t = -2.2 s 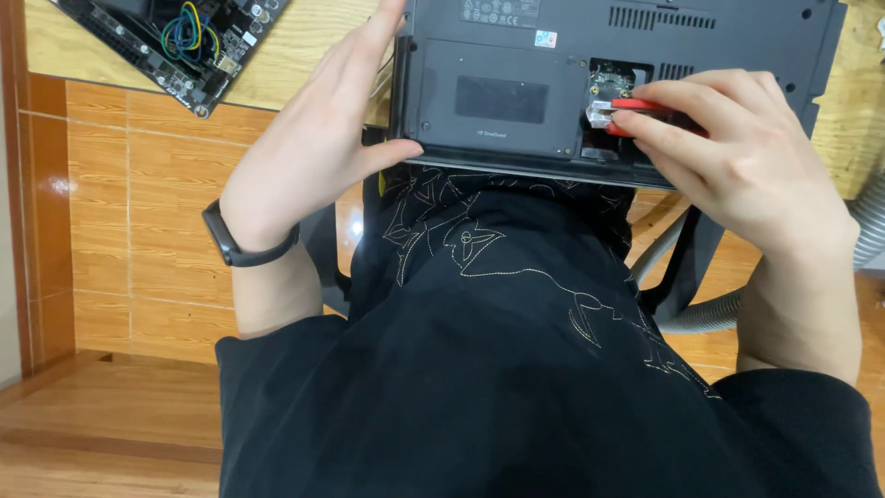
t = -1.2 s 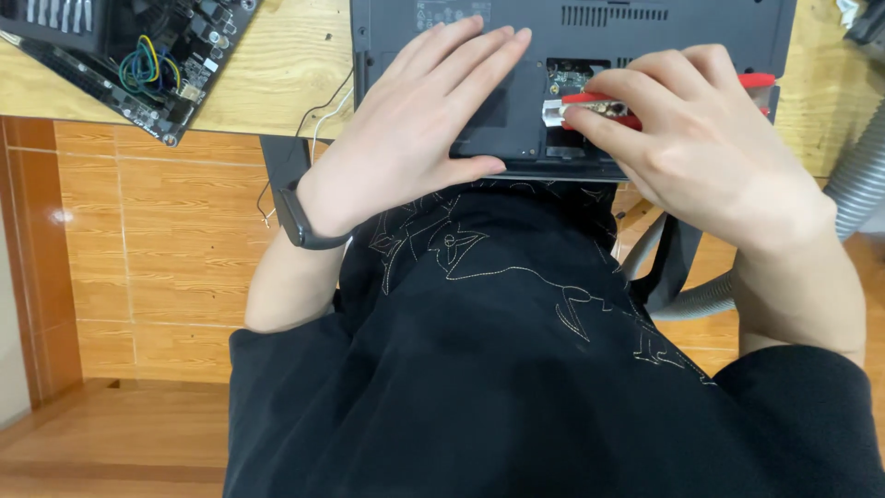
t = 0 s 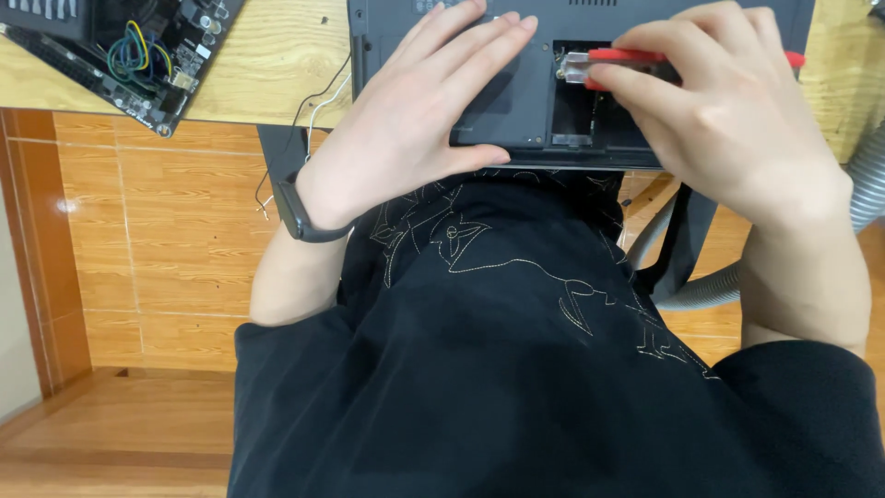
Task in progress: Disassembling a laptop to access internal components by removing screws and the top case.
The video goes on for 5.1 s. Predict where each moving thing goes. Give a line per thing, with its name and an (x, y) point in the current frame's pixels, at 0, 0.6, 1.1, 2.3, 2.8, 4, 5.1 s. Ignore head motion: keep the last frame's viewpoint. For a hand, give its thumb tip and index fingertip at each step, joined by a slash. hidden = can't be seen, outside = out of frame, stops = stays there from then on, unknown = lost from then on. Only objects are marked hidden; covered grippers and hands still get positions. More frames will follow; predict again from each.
red utility knife: (664, 64) (667, 38) hidden (867, 17) stops
slim silver screwdriver: hidden hidden hidden hidden (790, 48) (762, 1) (561, 3)
left hand: (498, 160)/(525, 23) (501, 157)/(531, 23) (509, 155)/(523, 47) (534, 203)/(554, 124) (570, 199)/(572, 147) (491, 80)/(482, 38) (533, 49)/outside
right hand: (624, 95)/(607, 72) (630, 84)/(590, 59) (879, 23)/(883, 21) (789, 54)/(811, 51) (780, 52)/(807, 44) (842, 7)/outside outside

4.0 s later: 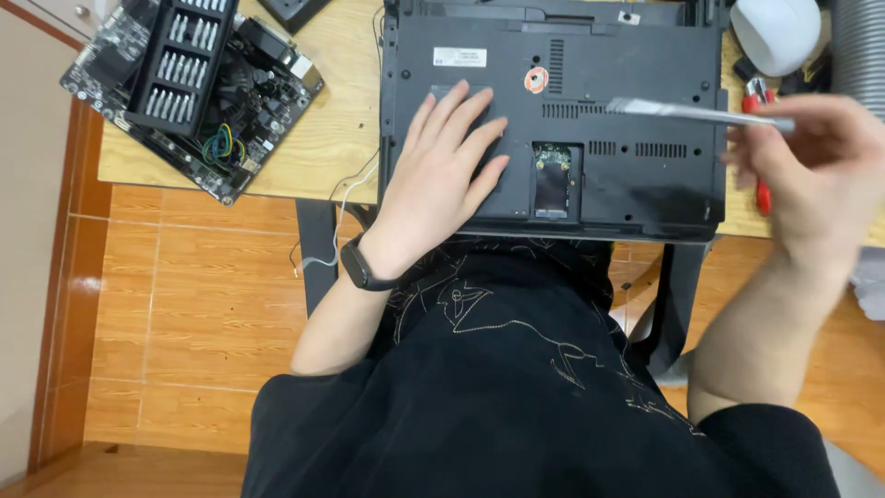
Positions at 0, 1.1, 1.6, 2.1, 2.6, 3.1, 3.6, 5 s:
slim silver screwdriver: (702, 113) (553, 111) (554, 108) (544, 102) stops
left hand: (501, 162)/(495, 132) (534, 140)/(548, 94) (543, 130)/(554, 102) (542, 123)/(544, 90) (553, 115)/(550, 89) (552, 115)/(537, 88) (563, 121)/(533, 100) (561, 118)/(574, 48)
right hand: (759, 119)/(766, 113) (572, 105)/(573, 71) (578, 107)/(572, 83) (582, 106)/(555, 80) (578, 110)/(552, 81) (591, 110)/(561, 83) (584, 115)/(558, 84) (590, 124)/(564, 92)

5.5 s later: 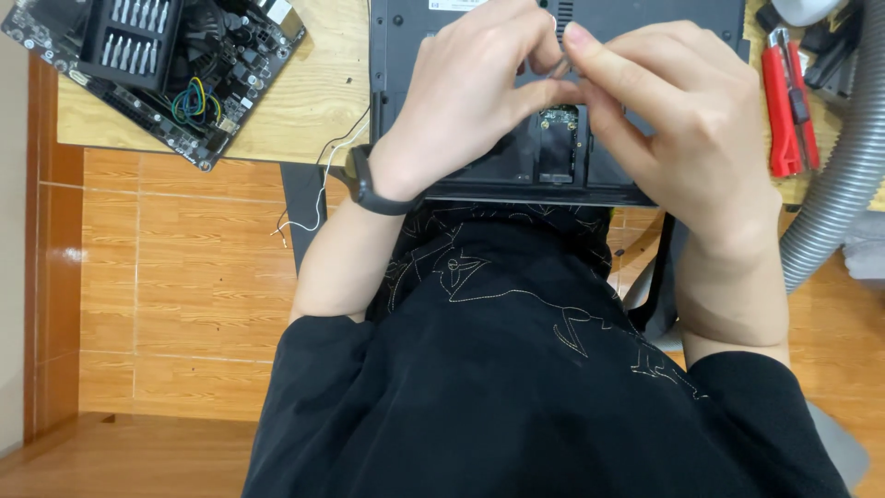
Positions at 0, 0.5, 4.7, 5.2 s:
slim silver screwdriver: (564, 64) (585, 50) hidden hidden
left hand: (578, 88)/(545, 67) (572, 63)/(565, 55) unknown
right hand: (607, 84)/(582, 45) (618, 60)/(612, 21) unknown

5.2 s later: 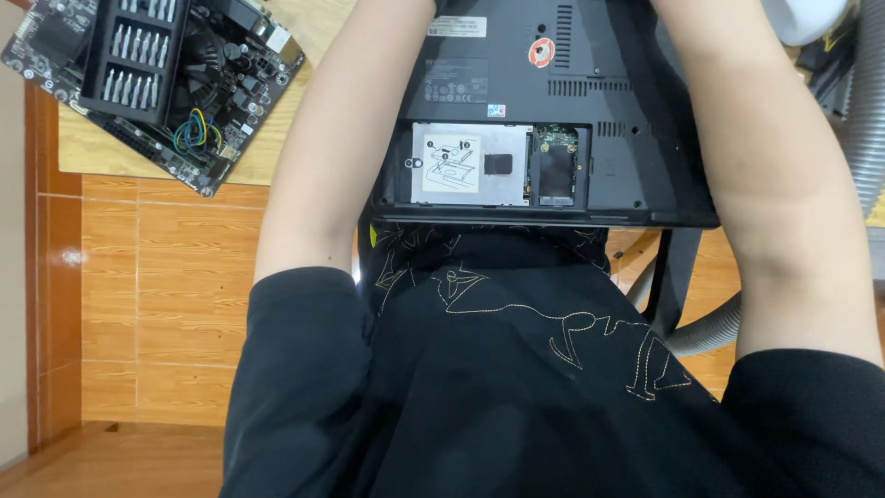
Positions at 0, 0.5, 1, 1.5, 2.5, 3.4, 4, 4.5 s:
slim silver screwdriver: hidden (757, 67) (750, 49) (794, 33) (672, 6) (627, 22) (603, 25) outside

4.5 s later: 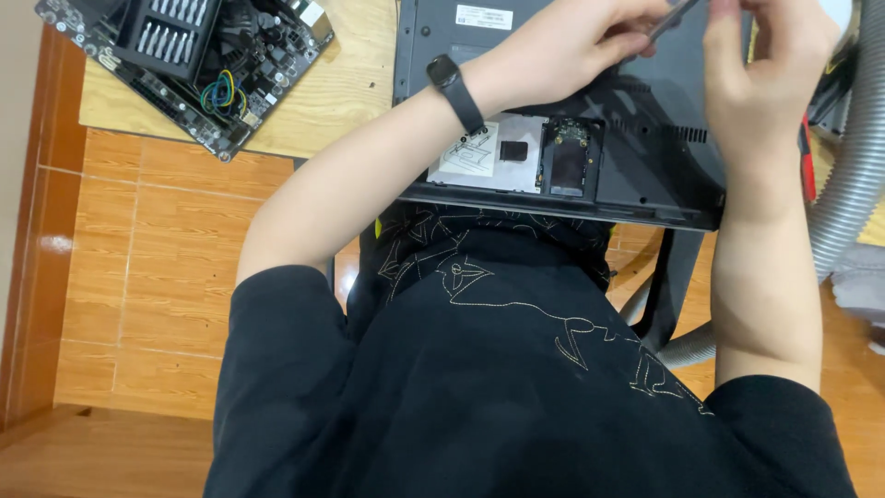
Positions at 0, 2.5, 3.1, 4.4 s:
red utility knife: (808, 159) (773, 140) (726, 132) (714, 98)
right hand: (722, 8)/(727, 9) (757, 127)/(806, 95) (715, 104)/(726, 71) (673, 105)/(701, 83)

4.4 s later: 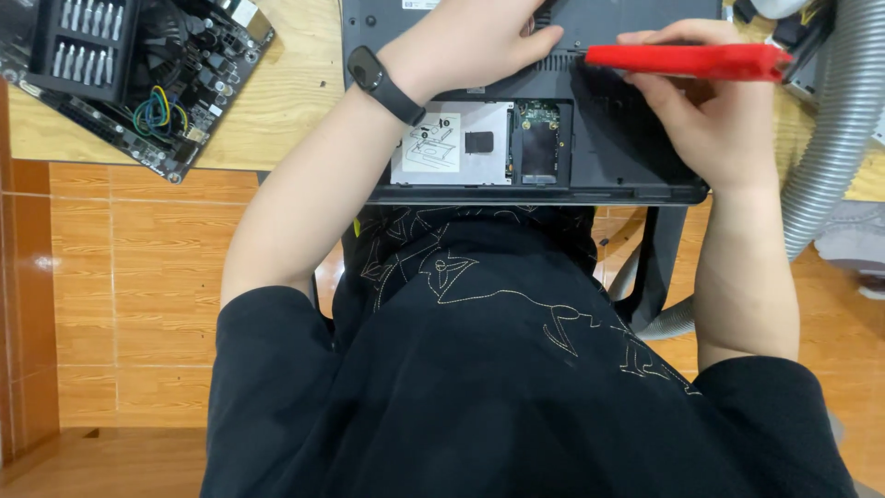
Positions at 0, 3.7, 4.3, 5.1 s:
red utility knife: (680, 61) (751, 95) (741, 98) (776, 74)
black vented memory cover: (586, 21) hidden hidden (309, 21)
right hand: (642, 72)/(668, 45) (728, 108)/(745, 84) (722, 122)/(738, 93) (672, 74)/(647, 47)

